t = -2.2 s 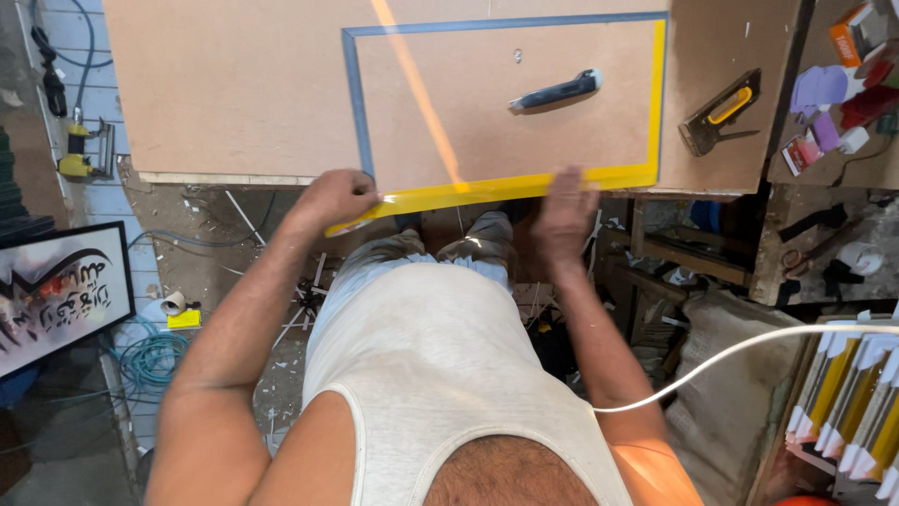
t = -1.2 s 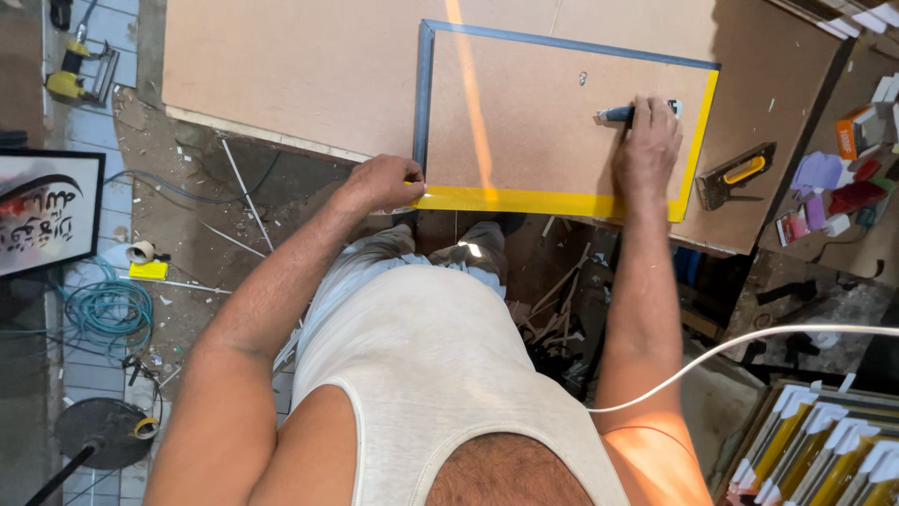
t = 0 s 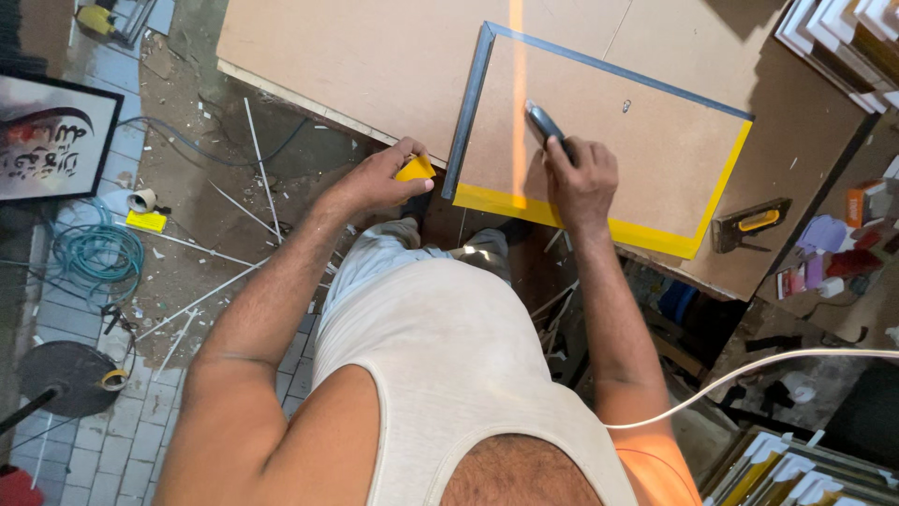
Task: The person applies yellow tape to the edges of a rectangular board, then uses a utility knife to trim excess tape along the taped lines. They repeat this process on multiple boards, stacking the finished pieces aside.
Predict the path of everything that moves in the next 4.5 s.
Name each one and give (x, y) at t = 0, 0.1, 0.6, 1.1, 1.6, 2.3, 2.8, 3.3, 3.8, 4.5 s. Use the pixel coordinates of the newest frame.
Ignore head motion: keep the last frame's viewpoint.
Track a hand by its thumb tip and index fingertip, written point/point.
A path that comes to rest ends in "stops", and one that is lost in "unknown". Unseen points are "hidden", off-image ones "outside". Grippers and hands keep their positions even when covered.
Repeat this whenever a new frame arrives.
yellow tape roll: (414, 171) (417, 169) (480, 145) (502, 170) (523, 177) (509, 177) (487, 164) (489, 193) (479, 198) (448, 212)
left hand: (426, 187)/(422, 162) (436, 181)/(428, 149) (500, 208)/(508, 162) (510, 206)/(525, 187) (535, 219)/(547, 180) (514, 207)/(528, 183) (492, 195)/(514, 175) (504, 195)/(497, 170) (497, 198)/(471, 158) (456, 189)/(446, 186)
right hand: (550, 153)/(553, 136) (523, 171)/(523, 157) (540, 215)/(538, 196) (709, 256)/(716, 241) (581, 227)/(580, 210) (729, 261)/(736, 244) (702, 276)/(703, 264) (558, 193)/(565, 175) (510, 160)/(518, 158) (506, 27)/(517, 29)

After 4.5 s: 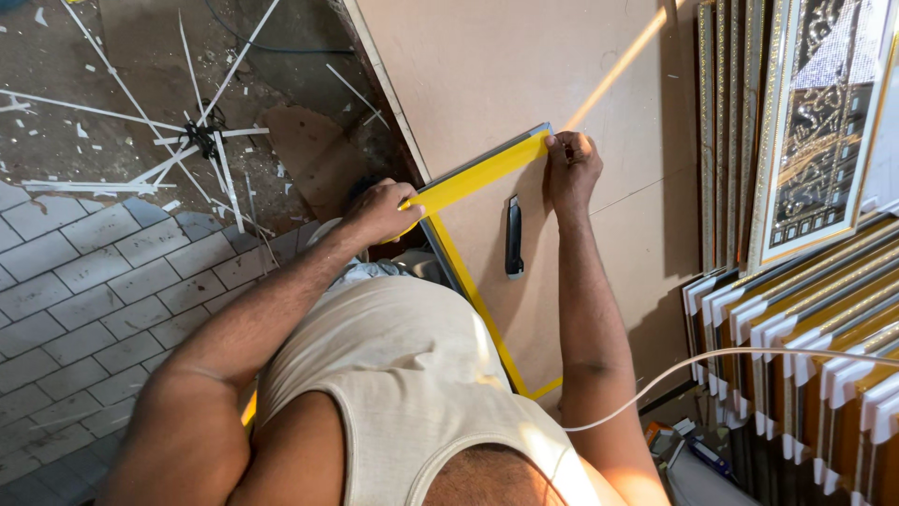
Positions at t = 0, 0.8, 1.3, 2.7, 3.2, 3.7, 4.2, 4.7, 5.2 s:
yellow tape roll: (398, 222) (401, 221) (414, 219) (410, 188) (411, 189) (415, 187) (488, 217) (593, 298) (581, 201)
black utility knife: (514, 236) (522, 233) (528, 232) (502, 244) (520, 265) stops
left hand: (419, 209)/(412, 201) (426, 206)/(415, 199) (438, 208)/(422, 200) (431, 204)/(417, 170) (440, 210)/(430, 183) (442, 205)/(428, 173) (498, 229)/(502, 203) (587, 320)/(613, 297) (590, 214)/(589, 204)
right hand: (550, 132)/(555, 140) (486, 170)/(539, 144) (495, 242)/(538, 221) (493, 236)/(496, 218) (520, 173)/(514, 161) (440, 226)/(460, 186) (516, 234)/(532, 217) (605, 328)/(605, 332) (635, 362)/(633, 367)

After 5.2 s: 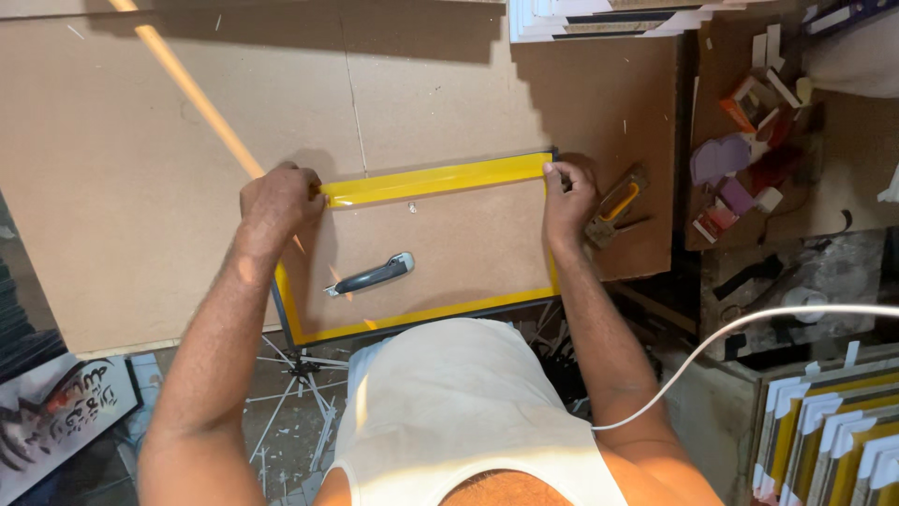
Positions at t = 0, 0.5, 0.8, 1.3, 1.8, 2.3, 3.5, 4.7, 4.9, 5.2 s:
yellow tape roll: (302, 205) (309, 202) (314, 200) (325, 198) (211, 211) (236, 208) (230, 201) (197, 198) (168, 176) (162, 186)
black utility knife: (371, 275) (371, 275) (371, 275) (371, 275) (371, 275) (371, 275) (371, 275) (280, 242) (322, 251) (331, 261)
left hand: (321, 197)/(315, 187) (325, 197)/(321, 189) (321, 194)/(316, 186) (329, 200)/(326, 191) (233, 217)/(237, 206) (241, 219)/(240, 217) (250, 219)/(230, 212) (215, 203)/(217, 194) (184, 185)/(179, 175) (205, 197)/(181, 172)
right hand: (548, 165)/(555, 168) (550, 163)/(555, 165) (518, 177)/(551, 144) (474, 205)/(535, 159) (462, 202)/(521, 159) (455, 200)/(518, 158) (254, 296)/(265, 216) (253, 267)/(257, 236) (294, 283)/(303, 250) (275, 267)/(280, 223)

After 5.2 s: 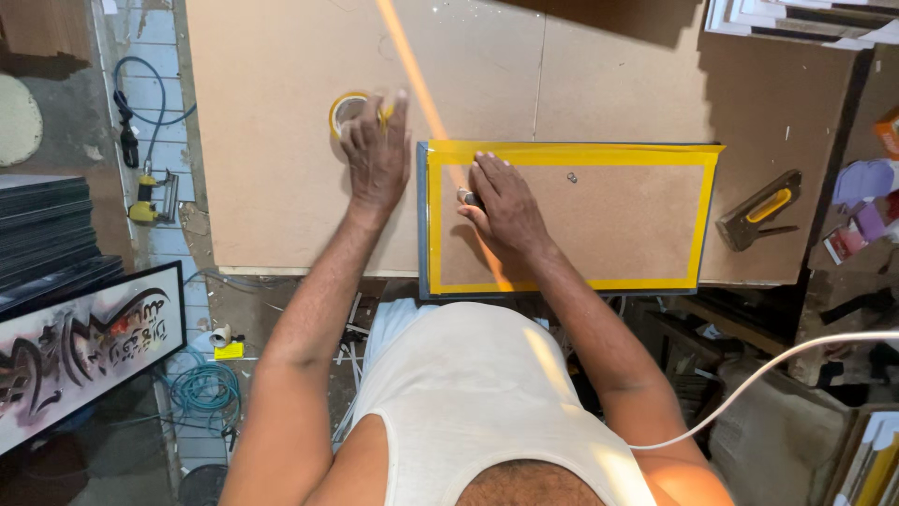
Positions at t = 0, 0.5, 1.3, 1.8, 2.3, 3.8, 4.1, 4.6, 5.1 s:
rectangular picture frame with board backing: (566, 219) (566, 219) (566, 219) (566, 219) (566, 219) (711, 208) (720, 201) (694, 193) (651, 236)
black utility knife: (473, 201) (473, 201) (473, 201) (473, 201) (612, 203) (786, 147) stops
white paper corner protector: hidden hidden hidden hidden hidden (759, 173) (784, 178) (795, 186) (769, 254)
left hand: (410, 132)/(405, 102) (482, 159)/(481, 150) (487, 150)/(485, 143) (477, 156)/(473, 141) (685, 243)/(663, 203) outside outside (897, 221)/outside (748, 276)/(785, 240)
right hand: (459, 211)/(475, 169) (589, 180)/(606, 151) (561, 161)/(558, 150) (822, 176)/(830, 168) outside (849, 216)/(868, 208) (845, 209)/(861, 204) (878, 214)/outside (849, 286)/(884, 271)

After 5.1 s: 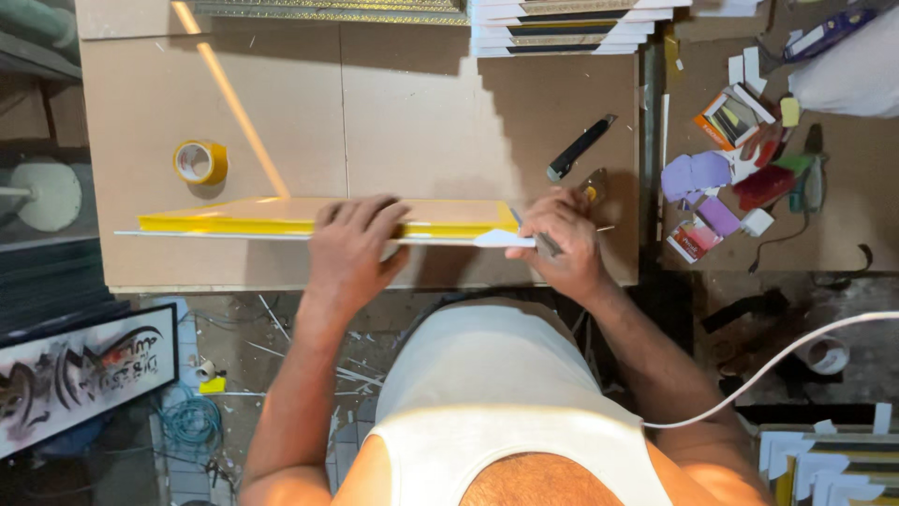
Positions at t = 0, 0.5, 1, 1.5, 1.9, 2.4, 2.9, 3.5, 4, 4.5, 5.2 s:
rectangular picture frame with board backing: (334, 222) (359, 243) (353, 242) (353, 242) (353, 242) (353, 242) (336, 257) (458, 283) (438, 222) (390, 231) (378, 255)
metal staple gun with yellow grip: (591, 191) (591, 191) (576, 213) (532, 243) (525, 244) (539, 235) (580, 226) stops
white paper corner protector: (507, 239) (500, 233) (507, 226) (507, 226) (507, 226) (507, 226) (499, 204) (553, 210) hidden hidden hidden
white paper corner protector: hidden hidden hidden hidden hidden hidden hidden hidden (717, 166) (673, 76) (493, 136)
left hand: (401, 248)/(401, 210) (425, 294)/(432, 243) (499, 249)/(495, 226) (499, 245)/(495, 223) (499, 245)/(495, 222) (465, 243)/(445, 202) (230, 335)/(202, 332) (479, 317)/(447, 323) (479, 232)/(408, 232) (505, 202)/(491, 162) (489, 189)/(454, 139)
right hand: (502, 252)/(526, 234) (509, 239)/(501, 232) (555, 257)/(560, 211) (519, 252)/(533, 240) (509, 251)/(528, 245) (514, 251)/(544, 232) (483, 244)/(470, 229) (678, 162)/(715, 142) (692, 173)/(701, 169) (722, 102)/(727, 93) (525, 162)/(551, 126)

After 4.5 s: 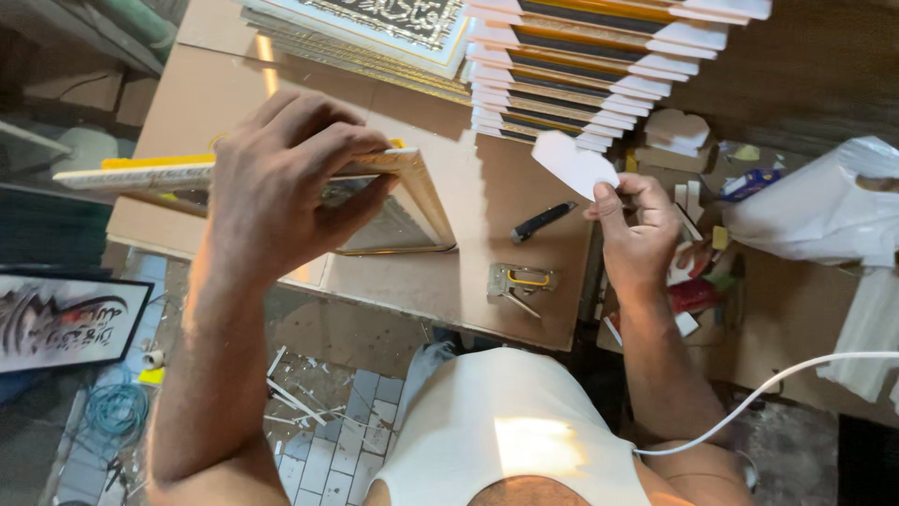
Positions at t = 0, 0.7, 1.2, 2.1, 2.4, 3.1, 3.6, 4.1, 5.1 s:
rectangular picture frame with board backing: (330, 197) (317, 212) (249, 243) (370, 302) (360, 254) (348, 261) (348, 261) (348, 261) (299, 257)
metal staple gun with yellow grip: (521, 282) (521, 282) (521, 282) (521, 282) (521, 282) (521, 282) (513, 298) (482, 306) (544, 277)
white paper corner protector: (575, 164) (409, 147) (402, 239) (506, 375) (465, 322) (462, 297) stops
left hand: (393, 177)/(381, 142) (379, 161)/(355, 117) (386, 273)/(364, 229) (396, 397)/(401, 351) (412, 341)/(413, 308) (455, 331)/(446, 285) (467, 310)/(458, 288) (467, 310)/(458, 286) (359, 270)/(347, 276)
right hand: (600, 187)/(605, 182) (432, 174)/(452, 154) (370, 265)/(408, 230) (494, 382)/(512, 359) (474, 325)/(471, 320) (472, 303)/(463, 300) (513, 316)/(523, 300) (465, 312)/(489, 308) (477, 295)/(473, 266)

